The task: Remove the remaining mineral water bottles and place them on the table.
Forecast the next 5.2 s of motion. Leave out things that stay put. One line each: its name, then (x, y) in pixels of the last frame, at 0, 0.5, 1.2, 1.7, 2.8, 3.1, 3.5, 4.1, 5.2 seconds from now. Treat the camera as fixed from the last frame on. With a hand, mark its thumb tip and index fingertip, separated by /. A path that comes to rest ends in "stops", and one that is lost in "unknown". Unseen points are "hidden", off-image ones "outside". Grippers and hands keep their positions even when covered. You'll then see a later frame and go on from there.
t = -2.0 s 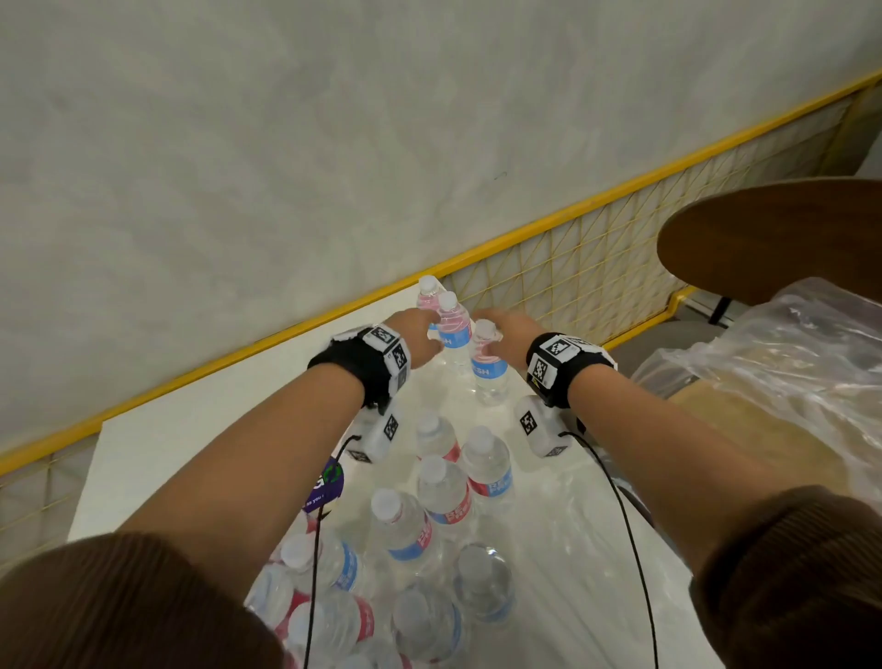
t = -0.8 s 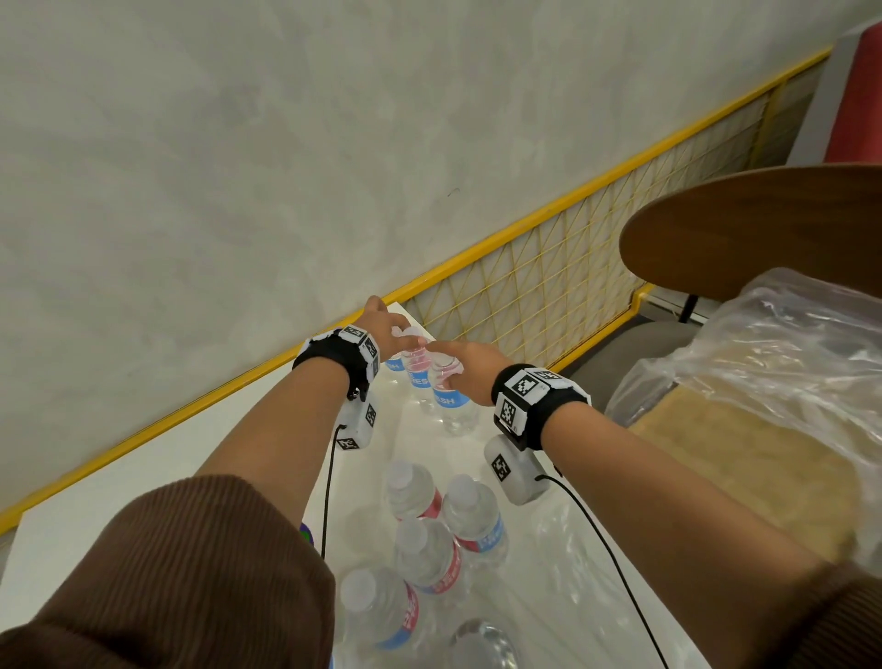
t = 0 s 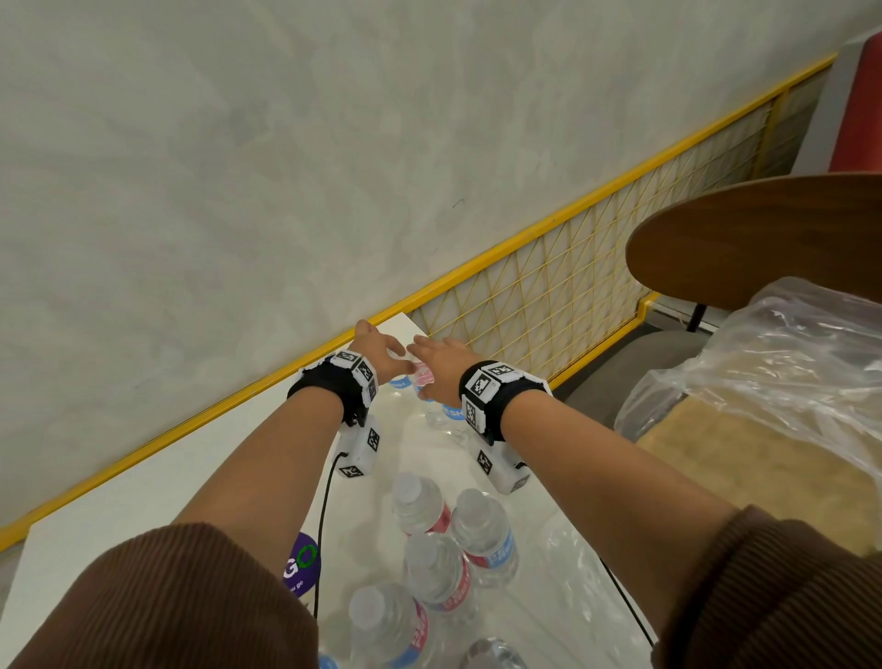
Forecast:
small clear water bottle: (425, 378) (427, 383) (431, 384) (443, 422) (452, 426) (448, 418) stops
small clear water bottle: (453, 411) (455, 413) (457, 417) (478, 441) (488, 448) (486, 443) stops
small clear water bottle: (400, 375) (401, 382) (413, 416) (412, 443) (412, 461) (412, 461) (412, 461) (438, 468) (514, 497)
small clear water bottle: (485, 534) (485, 534) (485, 534) (485, 534) (485, 534) (485, 534) (485, 534) (494, 524) (557, 505)
left hand: (411, 367)/(400, 352) (395, 365)/(403, 333) (433, 358)/(424, 338) (438, 383)/(433, 367) (434, 379)/(452, 370) (425, 387)/(446, 358) (417, 408)/(424, 357) (416, 464)/(443, 444) (514, 471)/(523, 434)
right hand: (420, 393)/(409, 344) (444, 376)/(414, 342) (435, 385)/(438, 339) (458, 417)/(470, 401) (487, 435)/(481, 389) (485, 434)/(480, 389) (500, 434)/(499, 397) (486, 538)/(471, 481) (612, 579)/(596, 537)

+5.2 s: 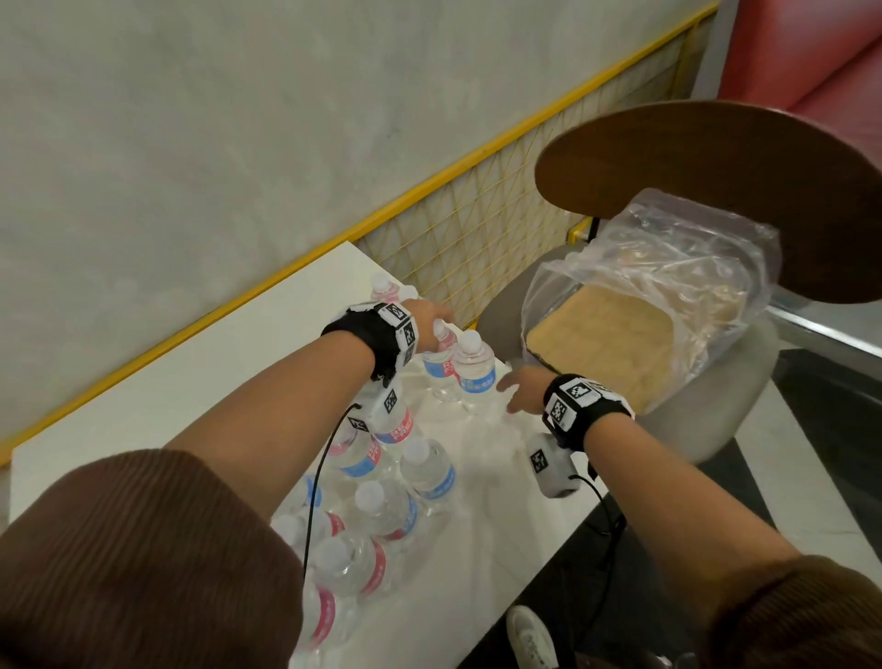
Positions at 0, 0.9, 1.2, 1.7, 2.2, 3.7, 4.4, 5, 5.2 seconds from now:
small clear water bottle: (440, 357) (439, 352) (439, 348) (432, 345) (428, 346) stops
small clear water bottle: (394, 422) (394, 422) (394, 422) (394, 422) (394, 422) (394, 412) (496, 391) stops
small clear water bottle: (429, 469) (429, 469) (429, 469) (429, 469) (429, 469) (433, 469) (531, 417) stops
left hand: (438, 338)/(446, 315) (442, 331)/(431, 314) (432, 327)/(441, 306) (431, 324)/(432, 305) (423, 322)/(430, 303) (381, 405)/(393, 386) (487, 380)/(502, 362) (494, 385)/(501, 366) (492, 387)/(500, 367)
right hand: (510, 408)/(503, 387) (469, 377)/(468, 333) (471, 375)/(478, 335) (460, 376)/(469, 336) (449, 378)/(464, 341) (410, 479)/(399, 449) (524, 426)/(524, 382) (527, 426)/(535, 374) (525, 430)/(533, 378)

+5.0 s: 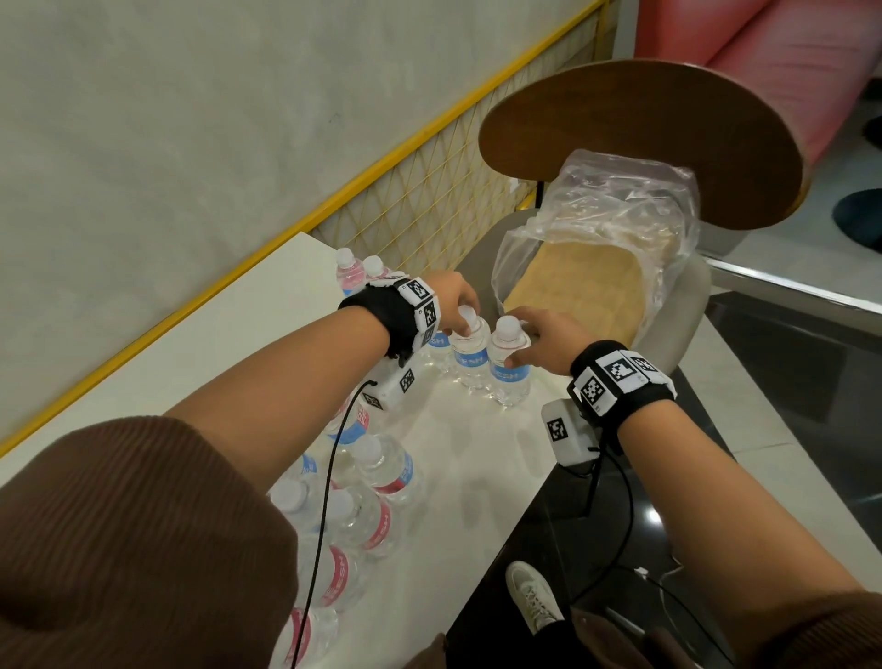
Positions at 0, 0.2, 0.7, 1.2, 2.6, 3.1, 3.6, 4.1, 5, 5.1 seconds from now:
small clear water bottle: hidden hidden hidden (350, 360) (337, 334) (332, 325) (333, 329) (325, 324) (329, 315) (326, 313)
small clear water bottle: (347, 423) (347, 423) (347, 423) (347, 423) (373, 360) (373, 348) (376, 340) (367, 332) (360, 326) (359, 325)
left hand: (469, 333)/(473, 316) (467, 335)/(472, 318) (462, 334)/(474, 317) (379, 332)/(378, 312) (337, 318)/(337, 307) (330, 309)/(318, 284) (324, 302)/(314, 282) (308, 298)/(309, 294) (323, 299)/(315, 288) (324, 297)/(317, 287)
right hand: (504, 366)/(505, 320) (503, 370)/(503, 324) (508, 380)/(504, 326) (448, 358)/(459, 325) (365, 364)/(361, 331) (374, 366)/(380, 325) (374, 362)/(389, 324) (358, 368)/(383, 327) (367, 380)/(380, 325) (366, 380)/(379, 324)

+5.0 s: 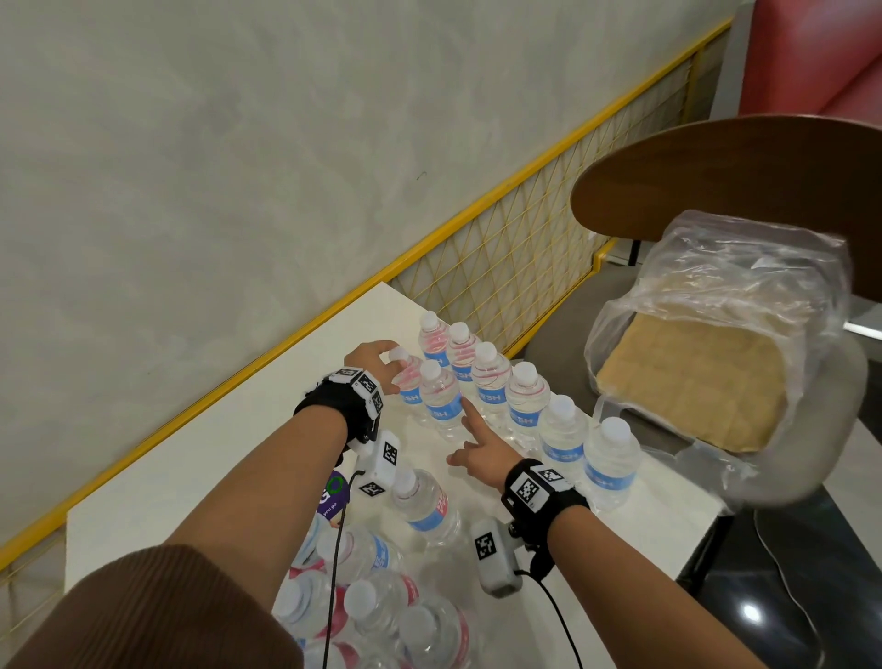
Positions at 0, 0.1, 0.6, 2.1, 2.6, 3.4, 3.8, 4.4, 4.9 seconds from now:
small clear water bottle: (409, 381) (408, 379) (407, 372) (407, 362) stops
small clear water bottle: (441, 396) (441, 395) (439, 394) (435, 378) stops
small clear water bottle: (360, 553) (360, 553) (360, 553) (429, 513) (444, 466) (453, 439) (453, 440) (448, 445) (450, 435)
small clear water bottle: (420, 502) (420, 502) (420, 502) (488, 541) (490, 490) (495, 456) (494, 457) stops
left hand: (406, 365)/(398, 351) (407, 364)/(400, 352) (414, 365)/(403, 349) (420, 511)/(439, 467) (439, 474)/(441, 434) (467, 431)/(453, 402) (461, 432)/(455, 401) (454, 435)/(447, 402) (459, 422)/(444, 421)
right hand: (447, 458)/(462, 396) (446, 458)/(461, 395) (437, 454)/(456, 385) (481, 555)/(469, 494) (487, 507)/(498, 449) (502, 476)/(522, 432) (482, 474)/(510, 427) (496, 474)/(514, 434) (495, 475)/(517, 451)

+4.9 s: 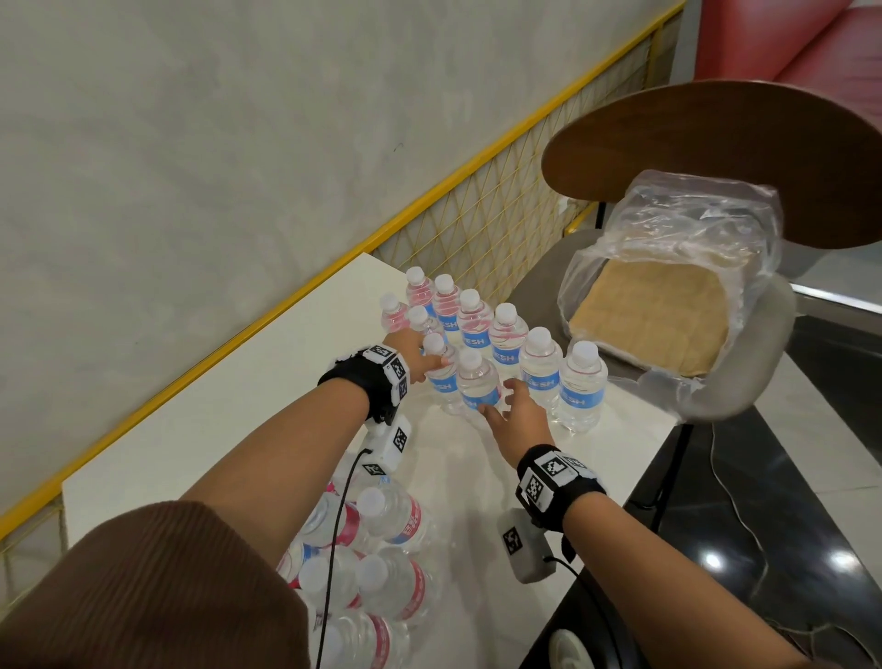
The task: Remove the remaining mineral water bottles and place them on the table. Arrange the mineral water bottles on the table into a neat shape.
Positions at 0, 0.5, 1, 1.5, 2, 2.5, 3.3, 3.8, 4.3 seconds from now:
small clear water bottle: hidden hidden hidden (360, 487) (360, 487) (396, 496) (504, 404) stops
small clear water bottle: (390, 515) (390, 515) (390, 515) (390, 515) (390, 515) (429, 553) (538, 437) (540, 434) (544, 432)
left hand: (448, 359)/(435, 361) (448, 351)/(436, 363) (446, 345)/(428, 325) (432, 376)/(419, 377) (392, 481)/(405, 461) (392, 515)/(418, 487) (520, 398)/(506, 378) (525, 409)/(505, 370) (523, 409)/(505, 370)
right hand: (482, 403)/(501, 383) (473, 424)/(485, 406) (477, 414)/(494, 396) (462, 444)/(474, 437) (377, 549)/(386, 530) (401, 573)/(384, 541) (542, 435)/(542, 404) (548, 470)/(559, 428) (541, 463)/(560, 422)

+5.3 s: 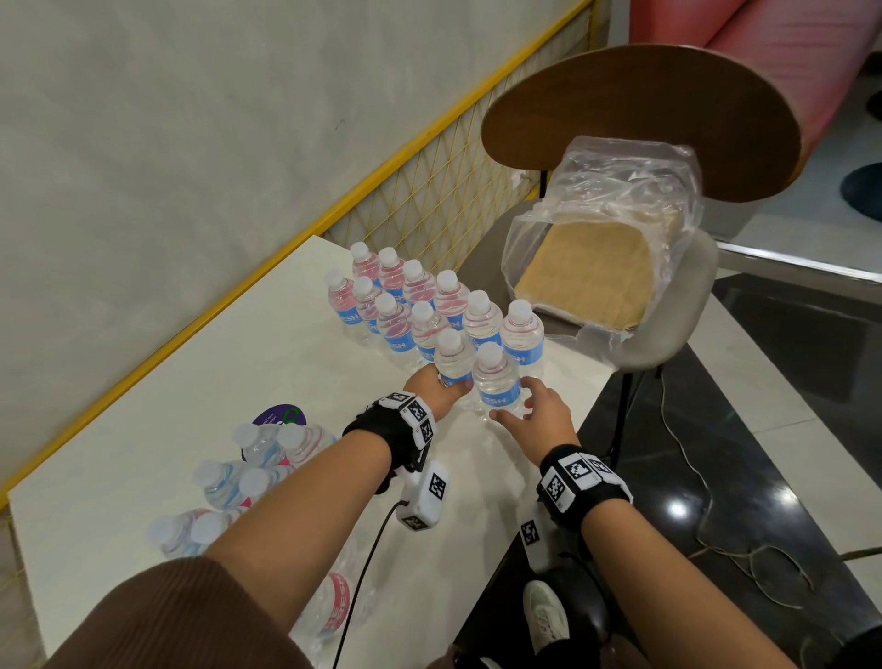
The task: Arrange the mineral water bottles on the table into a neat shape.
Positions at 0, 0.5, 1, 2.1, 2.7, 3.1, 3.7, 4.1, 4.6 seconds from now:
small clear water bottle: (306, 446) (306, 446) hidden (303, 467) (315, 391) (313, 358) (306, 348) (309, 343) (309, 334)
small clear water bottle: hidden hidden hidden (310, 610) (364, 409) (357, 381) (360, 362) (354, 350) (354, 346)
left hand: (475, 381)/(463, 373) (475, 378)/(466, 372) (455, 402)/(439, 388) (301, 458)/(320, 416) (333, 393)/(327, 373) (326, 368)/(313, 332) (327, 350)/(316, 355) (317, 350)/(304, 323) (321, 327)/(300, 322)
right hand: (492, 411)/(517, 381) (491, 402)/(515, 374) (494, 439)/(518, 422) (283, 624)/(260, 585) (355, 403)/(344, 382) (356, 378)/(375, 361) (371, 374)/(384, 374) (368, 354)/(381, 350) (359, 371)/(378, 347)

